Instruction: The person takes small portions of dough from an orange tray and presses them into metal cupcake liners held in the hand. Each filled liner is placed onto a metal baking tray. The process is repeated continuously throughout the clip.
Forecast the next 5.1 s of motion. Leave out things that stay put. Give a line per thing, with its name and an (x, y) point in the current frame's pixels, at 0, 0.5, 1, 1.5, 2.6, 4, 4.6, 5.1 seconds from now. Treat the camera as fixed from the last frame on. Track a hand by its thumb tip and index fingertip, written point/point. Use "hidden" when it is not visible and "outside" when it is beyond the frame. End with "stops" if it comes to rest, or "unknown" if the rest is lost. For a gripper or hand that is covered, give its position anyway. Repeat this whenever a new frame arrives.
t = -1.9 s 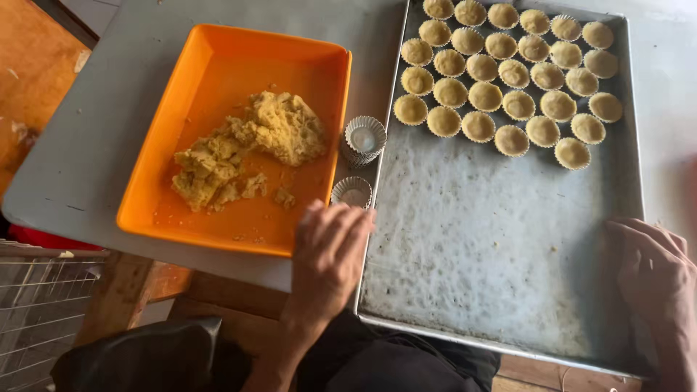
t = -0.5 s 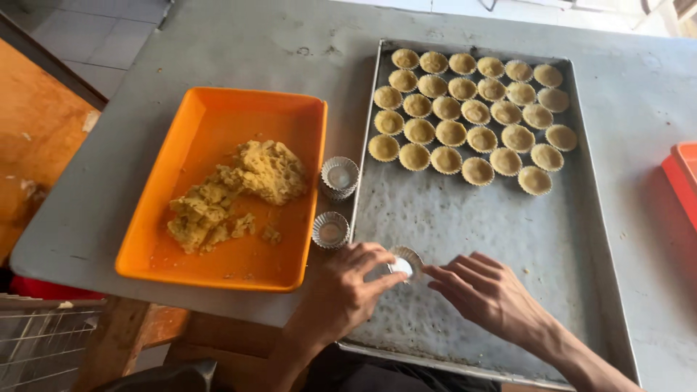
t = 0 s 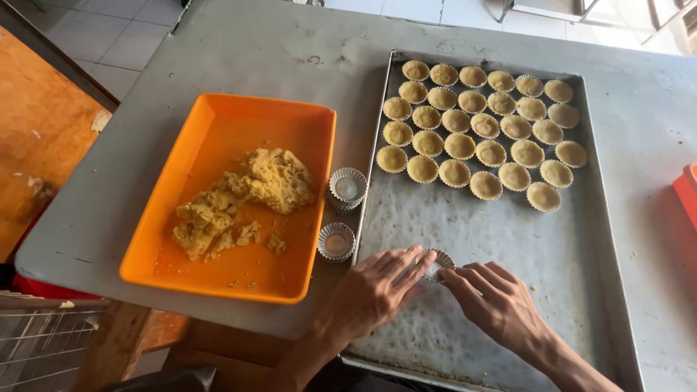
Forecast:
fluted metal cupcake liner: (438, 265) (439, 253) (443, 252) (415, 272) (419, 270) (418, 277) (420, 277) (459, 261)
small portion of yellow dough: hidden hidden hidden hidden hidden (231, 264) (312, 270) (445, 250)
left hand: (420, 284)/(430, 252) (420, 296)/(429, 267) (440, 361)/(427, 304) (360, 308)/(359, 281) (246, 218)/(251, 211) (230, 261)/(240, 241) (281, 229)/(303, 274) (440, 229)/(444, 234)
right hand: (445, 282)/(442, 274) (445, 268)/(447, 261) (449, 267)/(451, 261) (440, 286)/(426, 278) (446, 283)/(431, 277) (444, 289)/(429, 280) (446, 286)/(431, 283) (455, 282)/(465, 274)

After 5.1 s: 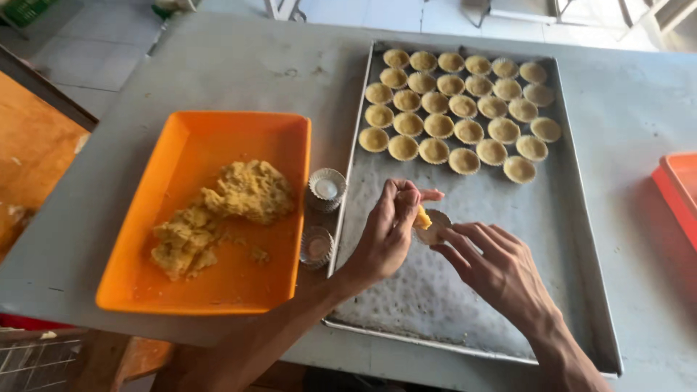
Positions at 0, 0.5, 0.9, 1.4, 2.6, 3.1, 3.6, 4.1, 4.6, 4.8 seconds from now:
fluted metal cupcake liner: (433, 226) (441, 232) (437, 235) (440, 250) (467, 231) (474, 227) (476, 221) (473, 229) stops
small portion of yellow dough: (421, 218) (432, 233) (429, 236) (435, 247) (461, 233) (469, 229) (471, 223) (468, 231) stops
left hand: (415, 197)/(421, 204) (439, 226)/(442, 219) (434, 237)/(433, 213) (435, 244)/(440, 230) (252, 219)/(247, 237) (417, 245)/(412, 240) (460, 251)/(443, 251) (379, 187)/(386, 188) (308, 150)/(290, 169) (312, 146)/(291, 164)
right hand: (433, 250)/(441, 241) (452, 248)/(448, 243) (448, 254)/(447, 245) (438, 262)/(437, 229) (472, 238)/(463, 212) (478, 238)/(470, 209) (478, 234)/(475, 205) (475, 242)/(470, 213) (478, 244)/(473, 217) (482, 243)/(476, 215)

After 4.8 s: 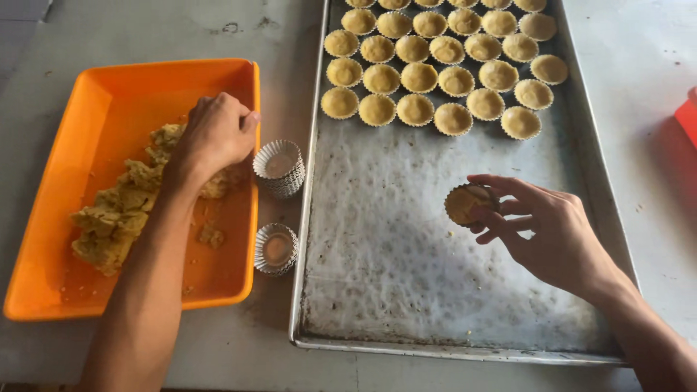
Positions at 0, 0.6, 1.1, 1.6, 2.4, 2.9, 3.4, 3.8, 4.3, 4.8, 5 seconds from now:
fluted metal cupcake liner: (470, 205) (453, 211) (434, 224) (433, 214) (439, 220) (437, 221) (438, 214) (446, 204) (449, 227) (447, 233) (438, 233)
small portion of yellow dough: (465, 206) (446, 214) (428, 226) (432, 215) (437, 222) (436, 222) (436, 216) (444, 205) (447, 228) (446, 234) (438, 233)
left hand: (257, 117)/(231, 143) (429, 214)/(434, 188) (438, 231)/(442, 195) (435, 212)/(446, 186) (442, 222)/(450, 208) (434, 216)/(442, 182) (435, 207)/(448, 173) (448, 209)/(450, 166) (447, 233)/(454, 196) (444, 229)/(457, 204) (439, 228)/(450, 205)
right hand: (477, 220)/(468, 185) (463, 219)/(451, 192) (440, 229)/(425, 209) (444, 229)/(439, 195) (466, 252)/(454, 233) (442, 242)/(447, 200) (439, 228)/(453, 224) (450, 218)/(454, 221) (458, 220)/(461, 238) (456, 231)/(466, 249) (455, 231)/(467, 250)

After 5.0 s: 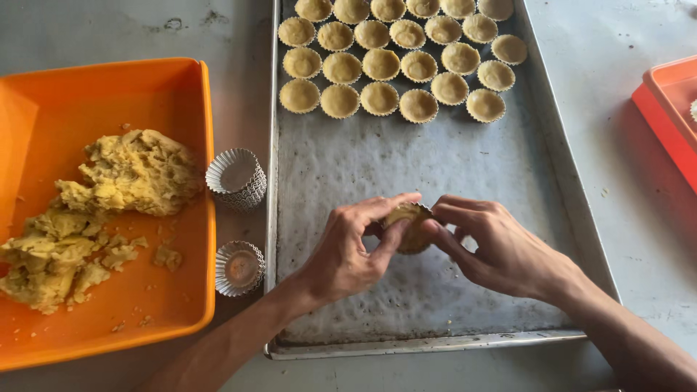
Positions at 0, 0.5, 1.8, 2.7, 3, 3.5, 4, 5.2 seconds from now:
fluted metal cupcake liner: (409, 228) (401, 215) (405, 226) (405, 223) (410, 227) stops
small portion of yellow dough: (409, 228) (401, 216) (404, 226) (405, 223) (410, 227) stops
left hand: (410, 222)/(419, 198) (394, 203)/(398, 194) (392, 258)/(404, 246) (395, 250)/(403, 240) (397, 256)/(410, 241) (399, 253)/(409, 244) (399, 251)/(401, 249) (394, 252)/(406, 241)
right hand: (426, 224)/(440, 242) (413, 257)/(417, 207) (433, 255)/(417, 240) (434, 253)/(414, 240) (433, 256)/(416, 243) (432, 256)/(416, 241) (428, 254)/(413, 241) (436, 258)/(424, 247)

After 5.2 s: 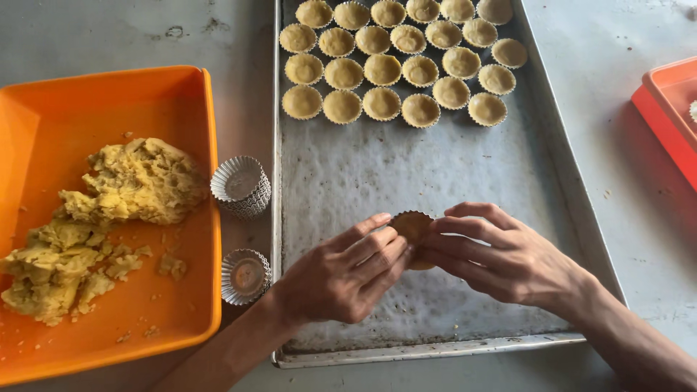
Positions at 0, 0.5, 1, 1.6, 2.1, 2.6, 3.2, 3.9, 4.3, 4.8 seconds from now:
left hand: (401, 259)/(413, 248) (404, 260)/(409, 254) (403, 256)/(404, 254) (399, 253)/(404, 245) (395, 258)/(402, 248) (397, 257)/(406, 244) (403, 252)/(401, 255) (395, 260)/(395, 258) (399, 259)/(398, 257) (398, 258)/(400, 250)
right hand: (443, 264)/(430, 253) (439, 265)/(426, 254) (435, 262)/(420, 253) (437, 262)/(427, 253) (437, 263)/(429, 253) (445, 258)/(423, 245) (436, 263)/(423, 253) (436, 264)/(416, 253) stops

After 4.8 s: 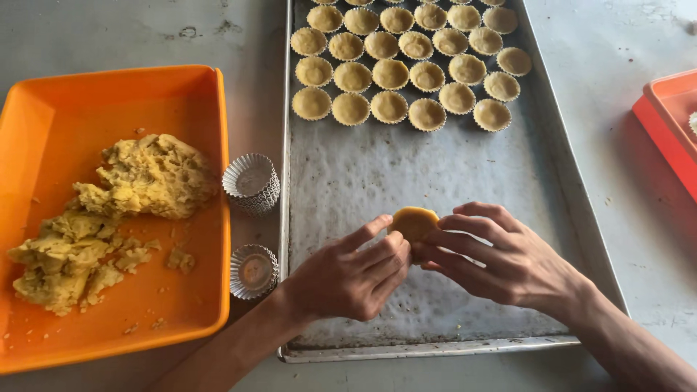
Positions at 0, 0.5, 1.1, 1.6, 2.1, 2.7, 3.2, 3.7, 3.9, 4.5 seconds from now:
fluted metal cupcake liner: (415, 233) (417, 235) (414, 235) (415, 236) (414, 235) (418, 236) (419, 236) (419, 238) (417, 241) (425, 243)
small portion of yellow dough: (415, 232) (417, 234) (414, 234) (415, 234) (414, 233) (418, 235) (419, 236) (419, 238) (417, 241) (425, 243)
left hand: (405, 256)/(406, 249) (407, 260)/(405, 253) (407, 261)/(404, 257) (404, 258)/(405, 253) (407, 254)/(406, 255) (403, 256)/(414, 245) (403, 259)/(407, 255) (407, 258)/(408, 255) (405, 264)/(408, 254) (397, 276)/(420, 256)
right hand: (436, 260)/(422, 250) (438, 256)/(427, 250) (440, 258)/(423, 247) (433, 261)/(421, 251) (443, 262)/(428, 248) (443, 258)/(433, 248) (451, 258)/(435, 249) (446, 258)/(437, 250) (438, 263)/(428, 252) (443, 256)/(440, 258)

